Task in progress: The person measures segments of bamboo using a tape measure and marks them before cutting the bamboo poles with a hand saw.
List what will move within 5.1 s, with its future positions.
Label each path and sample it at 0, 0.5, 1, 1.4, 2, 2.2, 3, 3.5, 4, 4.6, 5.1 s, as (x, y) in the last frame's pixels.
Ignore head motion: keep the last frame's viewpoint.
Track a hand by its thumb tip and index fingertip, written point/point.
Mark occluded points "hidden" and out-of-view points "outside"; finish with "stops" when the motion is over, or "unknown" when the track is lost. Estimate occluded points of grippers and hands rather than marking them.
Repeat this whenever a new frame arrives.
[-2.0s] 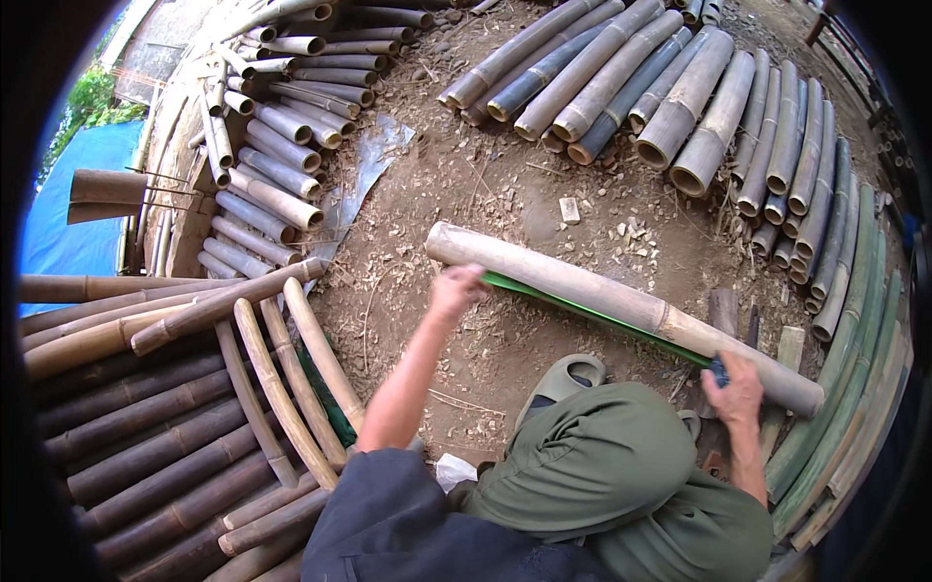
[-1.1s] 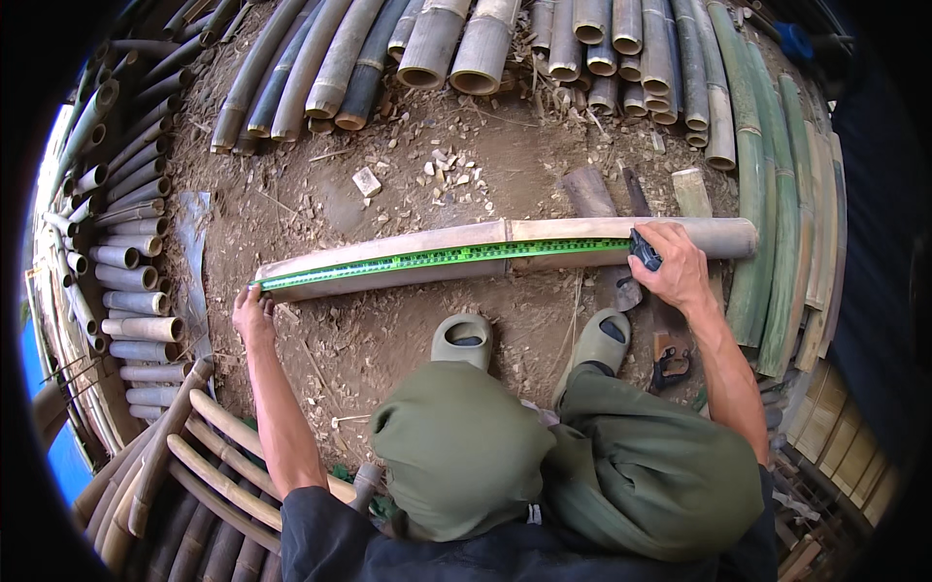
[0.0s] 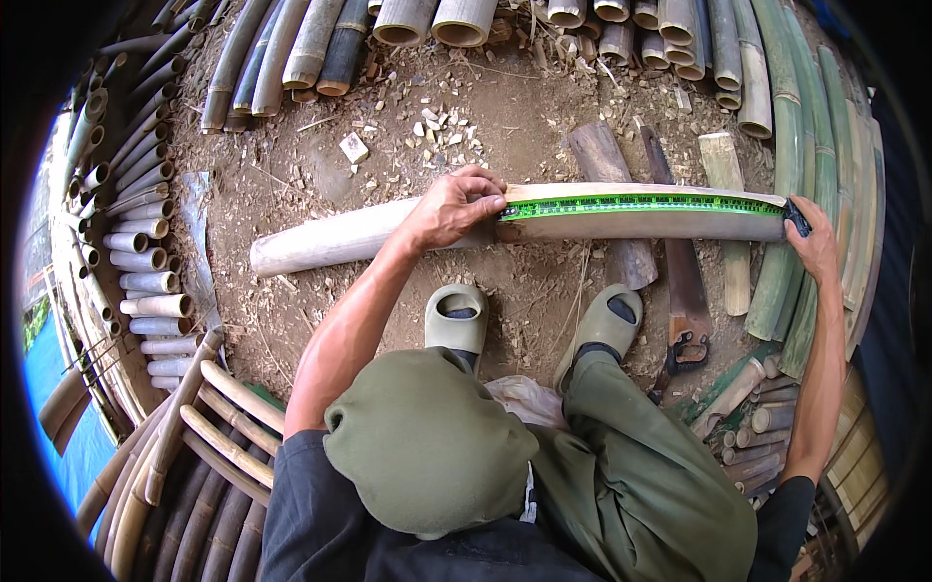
long pale grey-brown bamboo pole: (517, 221) (517, 221) (517, 221) (517, 221) (506, 96) (422, 143) (68, 178) (390, 193) (478, 209) (455, 146) (126, 73)
tape measure with green blade: (797, 218) (815, 227) (825, 244) (661, 355) hidden hidden hidden hidden hidden hidden hidden
short dark wooden block: (609, 182) (609, 182) (609, 182) (609, 182) (609, 182) (609, 182) (609, 195) (573, 208) (560, 176) (560, 191) (536, 163)
left hand: (506, 202)/(502, 200) (486, 205)/(483, 205) (491, 207)/(487, 206) (570, 297)/(608, 245) (355, 250)/(343, 167) (306, 271)/(260, 208) unknown
right hand: (792, 223)/(795, 196) (797, 230)/(803, 205) (805, 240)/(814, 219) (659, 363)/(666, 338) (797, 376)/(815, 231) (787, 459)/(863, 199) (591, 259)/(641, 229) (557, 251)/(599, 208) (599, 259)/(623, 226) (564, 256)/(604, 218) (541, 232)/(577, 193)

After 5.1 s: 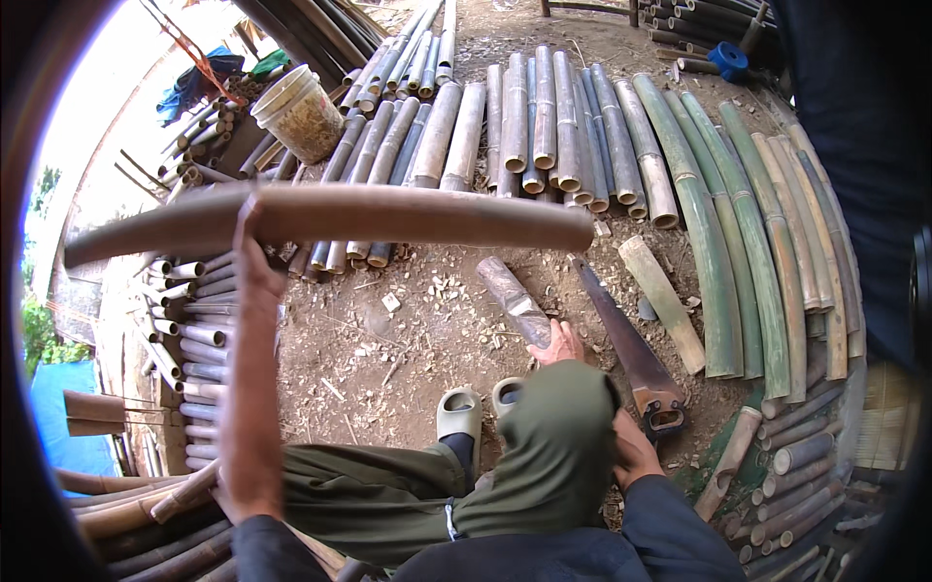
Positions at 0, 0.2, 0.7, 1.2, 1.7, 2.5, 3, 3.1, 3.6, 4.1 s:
long pale grey-brown bamboo pole: (291, 214) (418, 279) (500, 317) (489, 320) (514, 299) (532, 292) (529, 293) (523, 292) (530, 290) (531, 287)
short dark wooden block: (517, 303) (524, 302) (528, 319) stops
hand saw: (633, 354) (633, 354) (650, 358) (635, 376) (637, 377) (637, 377) (634, 382) (631, 380) stops
short pale green bamboo piece: (663, 303) (663, 303) (663, 303) (663, 303) (669, 293) (683, 348) stops
left hand: (252, 202)/(263, 197) (368, 284)/(379, 287) (473, 319)/(497, 340) (455, 374)/(440, 323) (492, 340)/(479, 297) (522, 325)/(510, 281) (497, 334)/(491, 298) (481, 325)/(480, 294) (490, 340)/(483, 289) (489, 346)/(486, 295)
right hand: (528, 351)/(553, 320) (531, 349)/(557, 323) (653, 435)/(670, 419) (640, 452)/(649, 445) (678, 348)/(700, 317) (648, 461)/(643, 432) (645, 465)/(643, 433) (644, 462)/(644, 430) (592, 485)/(607, 450) (591, 485)/(604, 451)

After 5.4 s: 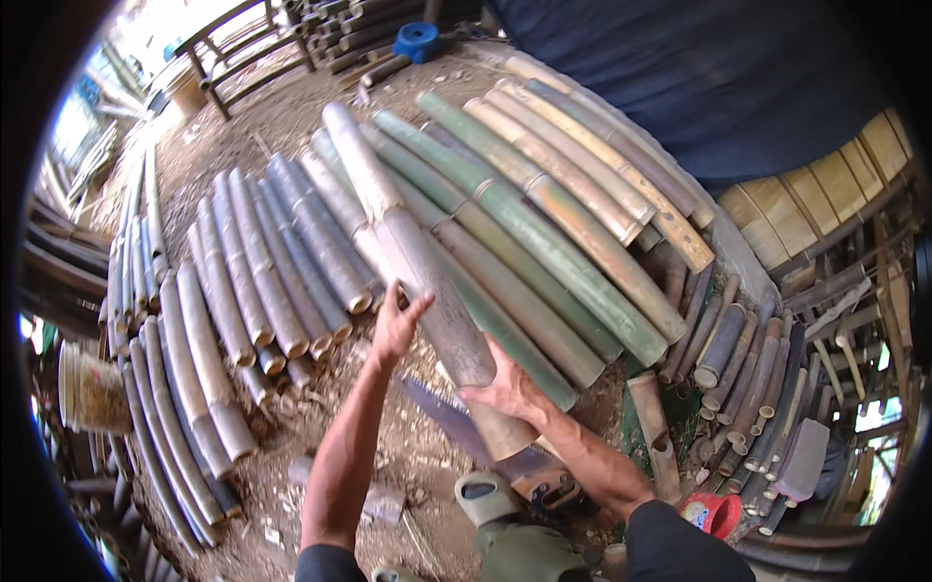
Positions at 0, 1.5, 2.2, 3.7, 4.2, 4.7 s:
long pale grey-brown bamboo pole: (400, 240) (463, 236) stops
weathered tan bamboo segment: (553, 169) (412, 271) (271, 364) (217, 575) outside (328, 575)
smooth beige bamboo segment: (575, 153) (573, 158) (536, 171) (217, 522) (277, 566) (295, 566)
left hand: (430, 296)/(400, 279) (410, 377)/(394, 354) (282, 522)/(234, 478) outside (338, 579)/(350, 566) (335, 540)/(352, 537)
right hand: (457, 399)/(486, 332) (630, 233)/(662, 204) (579, 220)/(583, 229) (306, 572)/(287, 503) (318, 535)/(281, 520) (351, 506)/(350, 484)

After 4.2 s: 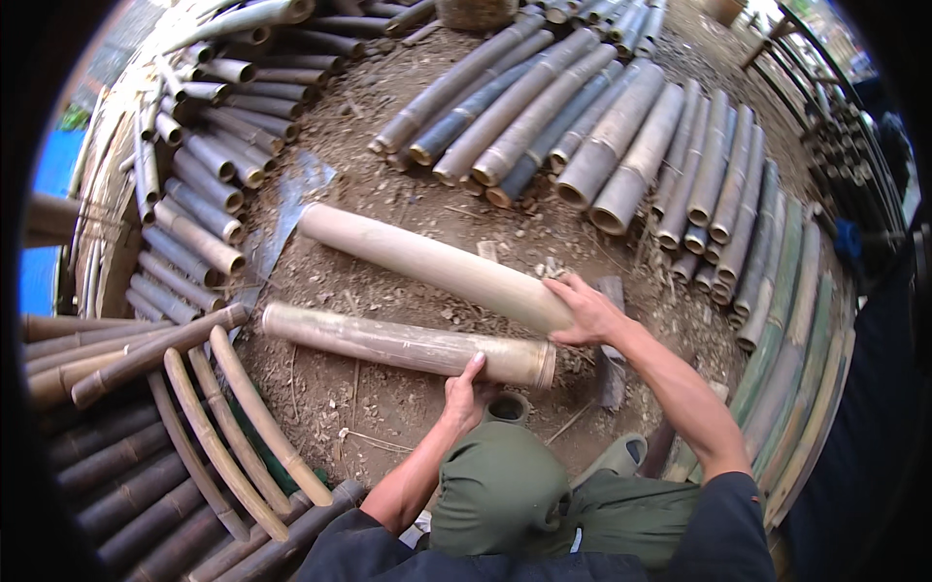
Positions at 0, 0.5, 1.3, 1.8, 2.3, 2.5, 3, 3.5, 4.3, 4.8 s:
tape measure with green blade: hidden hidden hidden hidden (566, 517) (585, 512) (567, 391) (622, 373) (601, 366) (622, 340)
weathered tan bamboo segment: (408, 346) (443, 327) (428, 328) stops
smooth beige bamboo segment: (437, 266) (440, 289) stops
left hand: (478, 356)/(480, 355) (529, 339)/(514, 346) (513, 337)/(503, 346) (463, 333)/(455, 336) (486, 339)/(479, 331) (558, 397)/(550, 388) (559, 377)/(549, 379) (282, 280)/(282, 287) (248, 298)/(247, 297) (280, 259)/(275, 259)
right hand: (558, 331)/(552, 280) (575, 346)/(584, 334) (579, 376)/(587, 348) (657, 483)/(667, 464) (553, 524)/(581, 500) (571, 527)/(588, 502) (553, 407)/(564, 366) (626, 389)/(628, 360) (597, 381)/(599, 353) (619, 356)/(624, 326)

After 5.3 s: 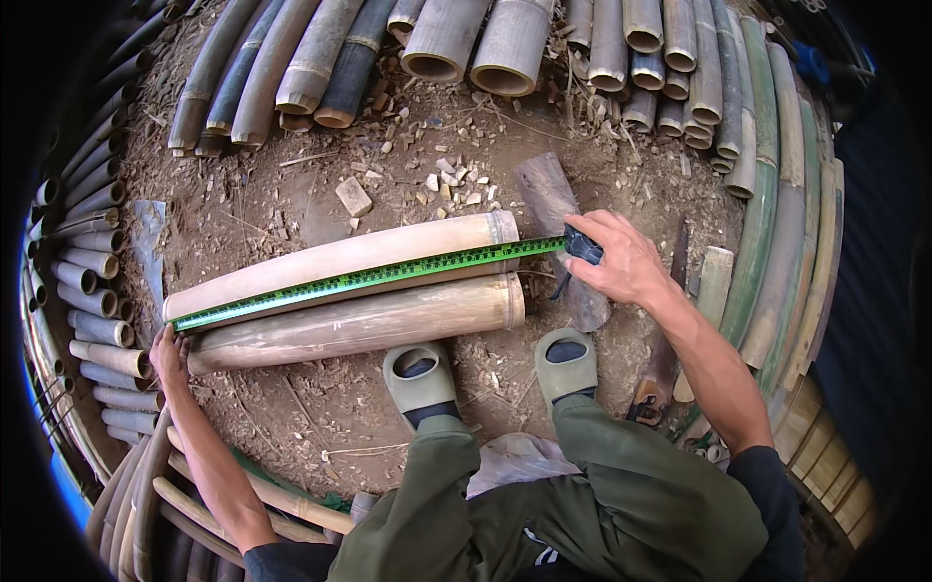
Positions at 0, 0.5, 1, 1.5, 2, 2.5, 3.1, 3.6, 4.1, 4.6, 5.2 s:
tape measure with green blade: (582, 246) (608, 297) (661, 285) stops
weathered tan bamboo segment: (357, 326) (357, 326) (306, 338) (184, 403) (146, 354) (169, 122) (203, 98) (207, 122) (279, 107) (301, 101) (254, 169)
smooth beige bamboo segment: (342, 263) (342, 263) (342, 263) (265, 273) (178, 84) stops
left hand: (167, 322)/(168, 319) (214, 326)/(215, 317) (334, 311)/(346, 315) (222, 434)/(217, 391) (211, 409)/(182, 373) (184, 386)/(190, 326) (184, 254)/(194, 236) (195, 281)/(254, 235) (292, 294)/(309, 273) (319, 310)/(308, 277) (353, 350)/(327, 295)
right hand: (577, 264)/(576, 218) (606, 315)/(597, 266) (557, 274)/(537, 195) (388, 344)/(359, 268) (140, 295)/(151, 237) (129, 215)/(175, 139) (190, 155)/(199, 155) (207, 207)/(242, 164) (293, 170)/(268, 199) (315, 245)/(327, 196) (311, 331)/(311, 236)

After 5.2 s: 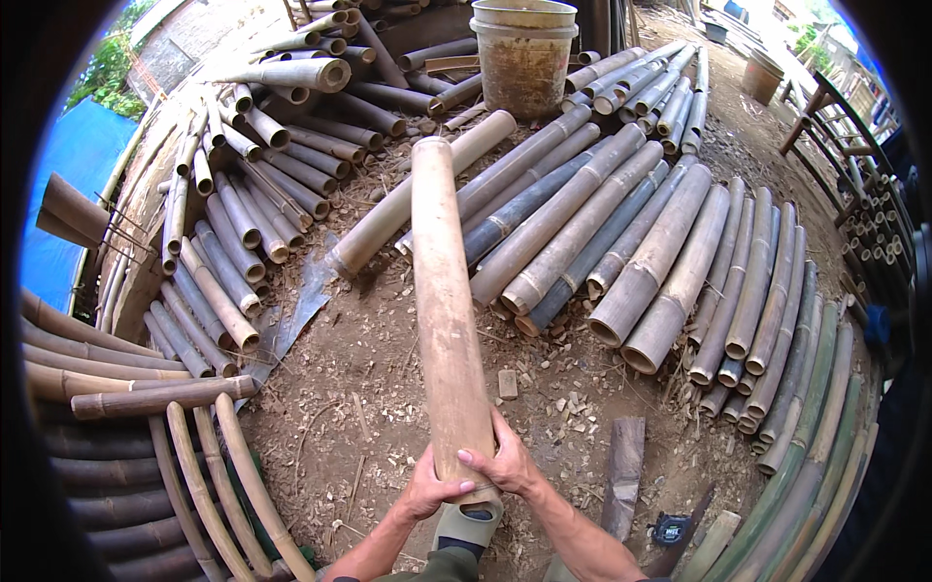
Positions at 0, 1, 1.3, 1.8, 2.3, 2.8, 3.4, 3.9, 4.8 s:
weathered tan bamboo segment: (447, 313) (427, 97) stops
olive green bamboo segment: hidden hidden (817, 531) (817, 531) (817, 531) (818, 536) hidden (817, 561) (612, 496)
left hand: (469, 479)/(458, 435) (498, 216)/(490, 213) (604, 399)/(613, 369) (759, 521)/(769, 485) (754, 545)/(762, 501) (748, 548)/(760, 504) (776, 520)/(760, 498) outside/(744, 577) (571, 508)/(608, 462)
right hand: (457, 454)/(479, 397) outside outside outside (777, 563)/(767, 574) outside (817, 538)/(813, 548) outside/(751, 575) (675, 545)/(711, 522)

